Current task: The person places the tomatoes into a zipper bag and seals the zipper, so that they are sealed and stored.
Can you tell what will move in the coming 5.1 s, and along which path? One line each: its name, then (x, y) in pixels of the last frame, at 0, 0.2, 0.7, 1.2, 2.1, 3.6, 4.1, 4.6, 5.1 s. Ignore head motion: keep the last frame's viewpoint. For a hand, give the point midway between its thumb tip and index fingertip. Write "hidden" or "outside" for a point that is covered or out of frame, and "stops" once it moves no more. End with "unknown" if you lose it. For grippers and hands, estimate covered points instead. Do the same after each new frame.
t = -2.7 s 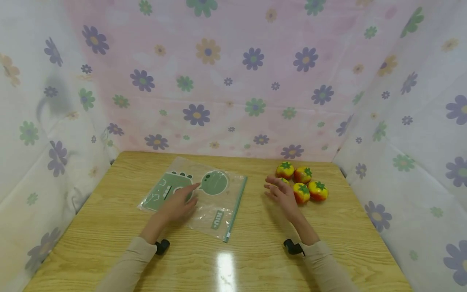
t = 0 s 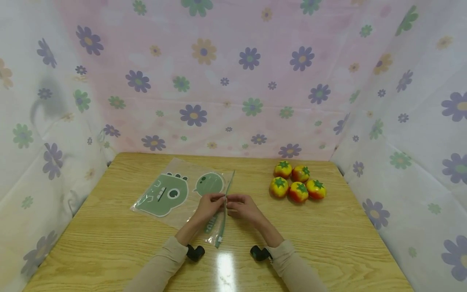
left hand: (230, 197) (231, 197) (229, 195) (227, 195) (227, 193) (220, 189) (217, 189) (214, 187) (212, 187)

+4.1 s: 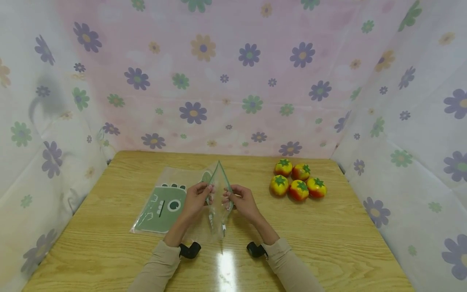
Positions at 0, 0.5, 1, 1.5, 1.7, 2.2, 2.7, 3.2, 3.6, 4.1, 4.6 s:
clear zipper bag with green dinosaur print: (186, 204) (187, 202) (186, 200) (186, 200) (186, 200) (186, 199) (187, 196) stops
left hand: (217, 187) (214, 185) (212, 185) (209, 184) (208, 183) (202, 182) (195, 181) (188, 180) (188, 182) (194, 182) (201, 182)
right hand: (229, 192) (231, 192) (231, 192) (232, 191) (232, 191) (235, 191) (238, 191) (239, 191) (238, 191) (236, 192) (233, 194)

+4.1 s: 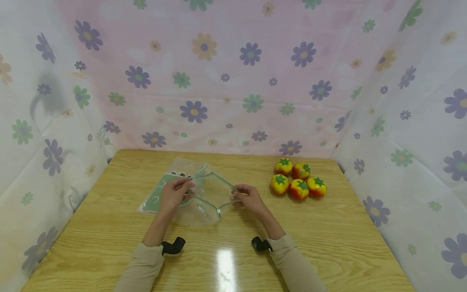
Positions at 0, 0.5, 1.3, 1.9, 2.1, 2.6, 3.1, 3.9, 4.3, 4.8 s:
left hand: (195, 181) (202, 181) stops
right hand: (237, 191) (233, 193) (239, 191) (263, 180) (271, 178) (283, 176) (283, 178) (280, 181) (277, 181) (275, 182)

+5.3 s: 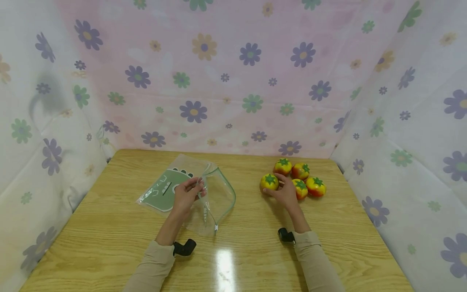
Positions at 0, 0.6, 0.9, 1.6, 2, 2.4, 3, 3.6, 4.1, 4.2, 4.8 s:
yellow-red tomato: (269, 184) (269, 184) (269, 184) (266, 185) (260, 184) (255, 186) (250, 189) (247, 192) (242, 194) (241, 195) (236, 198)
right hand: (275, 182) (275, 182) (274, 182) (272, 184) (267, 184) (262, 186) (257, 190) (253, 191) (249, 194) (248, 195) (242, 198)

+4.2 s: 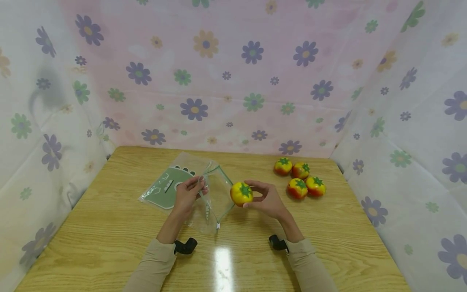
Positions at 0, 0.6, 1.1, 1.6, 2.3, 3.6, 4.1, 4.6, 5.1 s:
yellow-red tomato: (242, 194) (236, 196) (231, 197) (228, 196) (226, 195) (223, 195) stops
right hand: (248, 194) (242, 196) (237, 197) (234, 196) (232, 195) (228, 195) stops

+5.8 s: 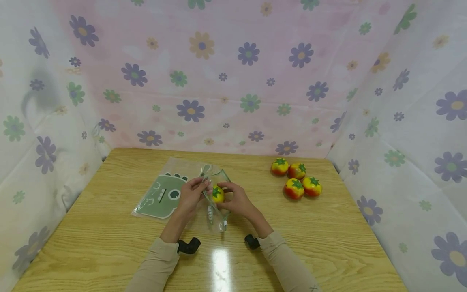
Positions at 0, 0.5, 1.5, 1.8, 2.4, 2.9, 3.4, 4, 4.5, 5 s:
right hand: (220, 195) (218, 195) (222, 194) (230, 187) (255, 179) (277, 175) (299, 178) (301, 184) (298, 186) (295, 186)

